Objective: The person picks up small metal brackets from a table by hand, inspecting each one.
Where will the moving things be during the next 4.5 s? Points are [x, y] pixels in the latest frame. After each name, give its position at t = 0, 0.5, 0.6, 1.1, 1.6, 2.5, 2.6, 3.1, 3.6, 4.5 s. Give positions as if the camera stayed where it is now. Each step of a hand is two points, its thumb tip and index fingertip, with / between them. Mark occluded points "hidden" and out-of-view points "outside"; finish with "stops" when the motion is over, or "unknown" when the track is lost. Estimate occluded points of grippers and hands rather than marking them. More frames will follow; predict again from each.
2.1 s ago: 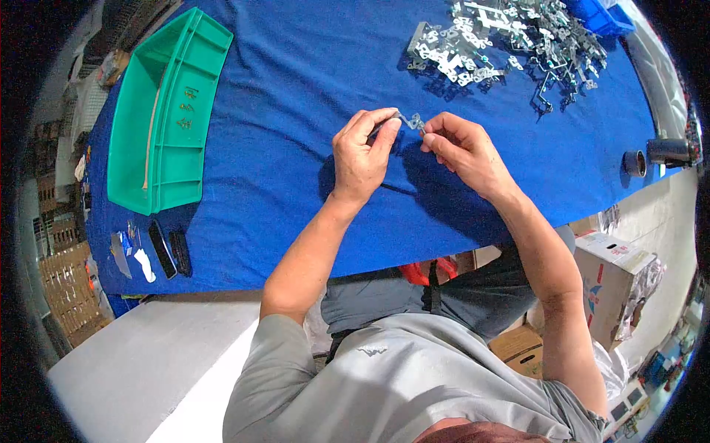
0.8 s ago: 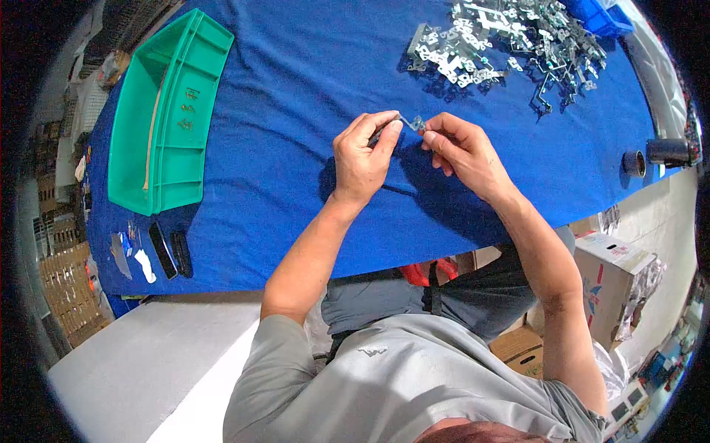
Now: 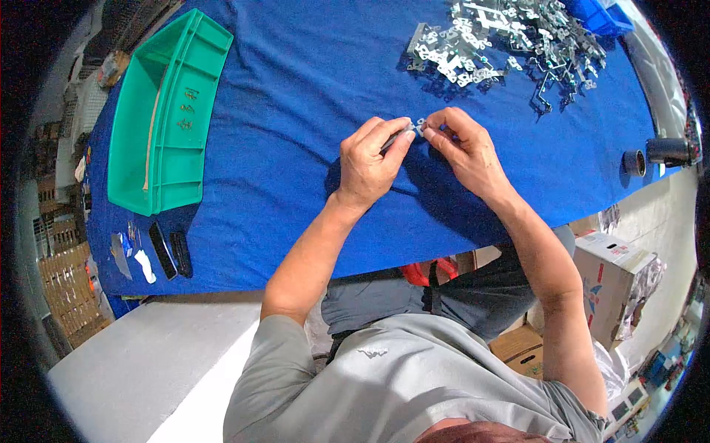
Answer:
small thin metal scraper blade: [423, 130] [423, 130] [423, 130] hidden hidden hidden hidden [437, 140] [423, 131] hidden
left hand: [406, 134]/[405, 123] [393, 125]/[393, 114] [392, 123]/[391, 113] [398, 126]/[396, 115] [407, 132]/[404, 124] [400, 128]/[399, 118] [405, 129]/[402, 120] [398, 126]/[395, 117] [397, 125]/[394, 115] [407, 131]/[404, 123]
right hand: [428, 131]/[430, 125] [428, 135]/[423, 137] [428, 136]/[423, 138] [428, 135]/[429, 129] [437, 120]/[438, 119] [425, 139]/[427, 127] [424, 139]/[426, 131] [436, 122]/[432, 126] [424, 137]/[423, 139] [428, 134]/[430, 128]

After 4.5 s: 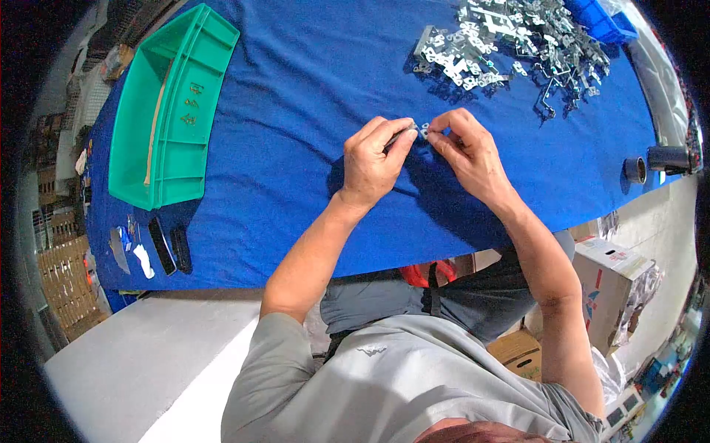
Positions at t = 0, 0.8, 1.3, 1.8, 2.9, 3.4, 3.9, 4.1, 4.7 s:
bent silver metal bracket: [414, 130] [409, 123] [414, 126] [420, 137] [385, 139] [397, 121] [406, 122] [407, 123] [416, 133]
left hand: [412, 133]/[409, 125] [405, 125]/[402, 117] [408, 128]/[406, 122] [410, 140]/[410, 127] [381, 117]/[383, 100] [394, 120]/[395, 107] [405, 128]/[405, 113] [406, 131]/[406, 116] [415, 142]/[415, 122]
right hand: [433, 136]/[435, 131] [431, 141]/[431, 137] [432, 140]/[427, 129] [442, 132]/[445, 129] [422, 158]/[422, 151] [438, 132]/[439, 129] [433, 136]/[434, 133] [435, 137]/[436, 135] [437, 130]/[427, 128]

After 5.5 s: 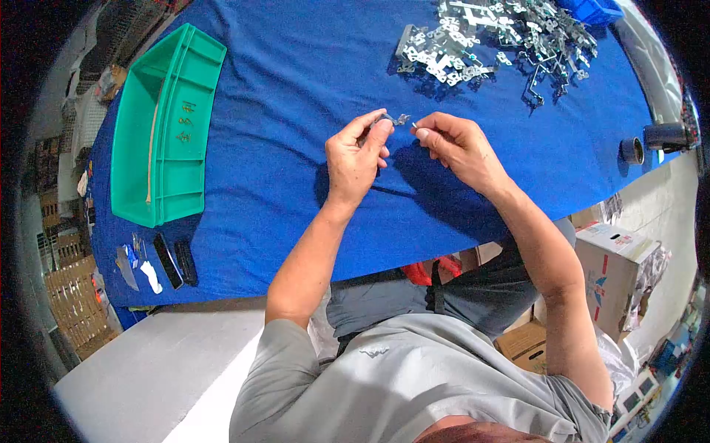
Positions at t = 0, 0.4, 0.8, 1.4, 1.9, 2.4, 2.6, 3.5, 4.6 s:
bent silver metal bracket: [390, 120] [396, 125] [403, 131] [408, 137] [394, 123] [404, 131] [406, 132] [394, 123] [402, 130]
small thin metal scraper blade: [414, 126] [415, 128] [424, 125] [436, 122] [415, 127] hidden hidden [415, 127] hidden
left hand: [387, 123]/[387, 112] [393, 129]/[391, 117] [402, 140]/[400, 119] [410, 144]/[406, 123] [389, 127]/[388, 116] [403, 141]/[400, 120] [405, 142]/[402, 121] [387, 125]/[388, 115] [404, 138]/[399, 117]
right hand: [419, 133]/[415, 134] [421, 133]/[421, 132] [423, 129]/[416, 130] [438, 105]/[431, 106] [419, 132]/[418, 136] [424, 131]/[422, 130] [426, 127]/[414, 128] [420, 133]/[419, 137] [424, 132]/[421, 133]

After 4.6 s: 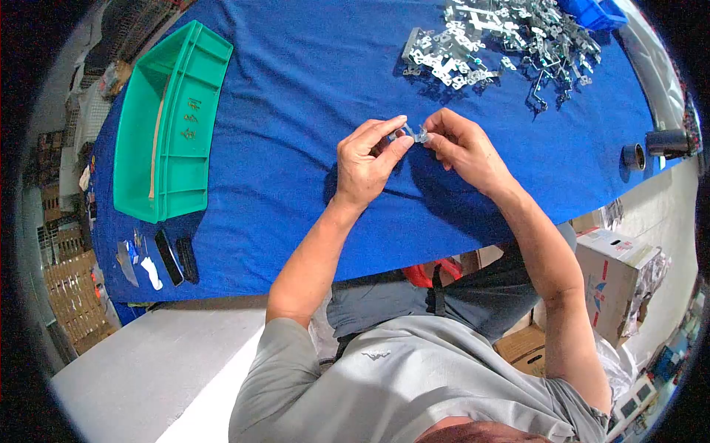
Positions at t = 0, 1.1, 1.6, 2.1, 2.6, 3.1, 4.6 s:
small thin metal scraper blade: hidden [419, 128] [421, 129] [430, 128] [440, 127] [421, 128] [421, 130]
left hand: [409, 141]/[405, 120] [393, 126]/[394, 116] [396, 131]/[395, 118] [410, 141]/[405, 123] [407, 138]/[404, 121] [394, 126]/[394, 116] [400, 130]/[394, 116]
right hand: [429, 135]/[425, 135] [425, 134]/[423, 138] [427, 136]/[426, 137] [429, 132]/[423, 133] [438, 114]/[435, 120] [425, 135]/[425, 138] [424, 136]/[420, 140]

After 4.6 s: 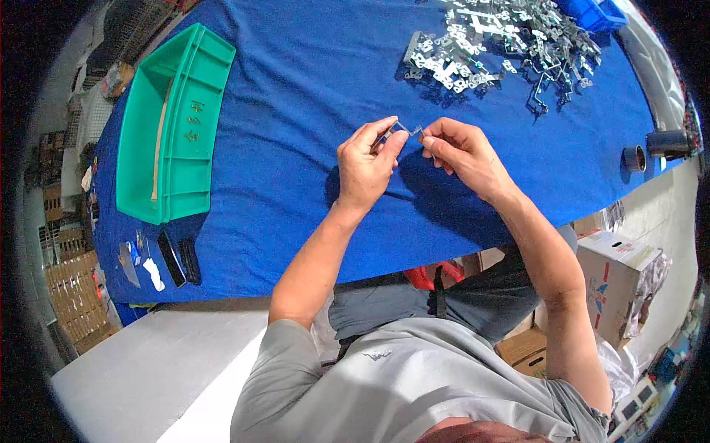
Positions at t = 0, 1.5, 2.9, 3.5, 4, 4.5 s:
left hand: [402, 134]/[396, 120] [400, 135]/[393, 116] [402, 137]/[395, 119] [407, 142]/[398, 122] [414, 148]/[407, 126] [403, 139]/[394, 121]

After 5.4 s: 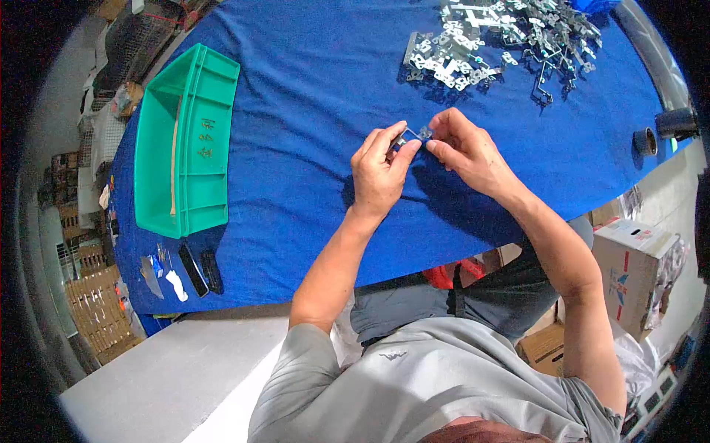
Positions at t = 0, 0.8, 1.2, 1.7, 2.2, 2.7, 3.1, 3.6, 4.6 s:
bent silver metal bracket: [410, 134] [312, 111] [238, 128] [238, 143] stops
bent silver metal bracket: [540, 80] [540, 80] [540, 80] [540, 80] [543, 75] [356, 144] [385, 144] [393, 122] [416, 135]
left hand: [414, 144]/[404, 126] [316, 116]/[303, 105] [242, 128]/[227, 124] [472, 81]/[470, 59] [546, 114]/[549, 112] [362, 111]/[357, 94] [383, 107]/[374, 102] [388, 126]/[387, 112] [407, 137]/[410, 120]
right hand: [430, 139]/[433, 134] [438, 135]/[442, 136] [430, 150]/[433, 146] [427, 178]/[426, 167] [422, 181]/[415, 175] [426, 190]/[424, 179] [429, 182]/[428, 173] [433, 145]/[438, 142] [438, 142]/[441, 139]

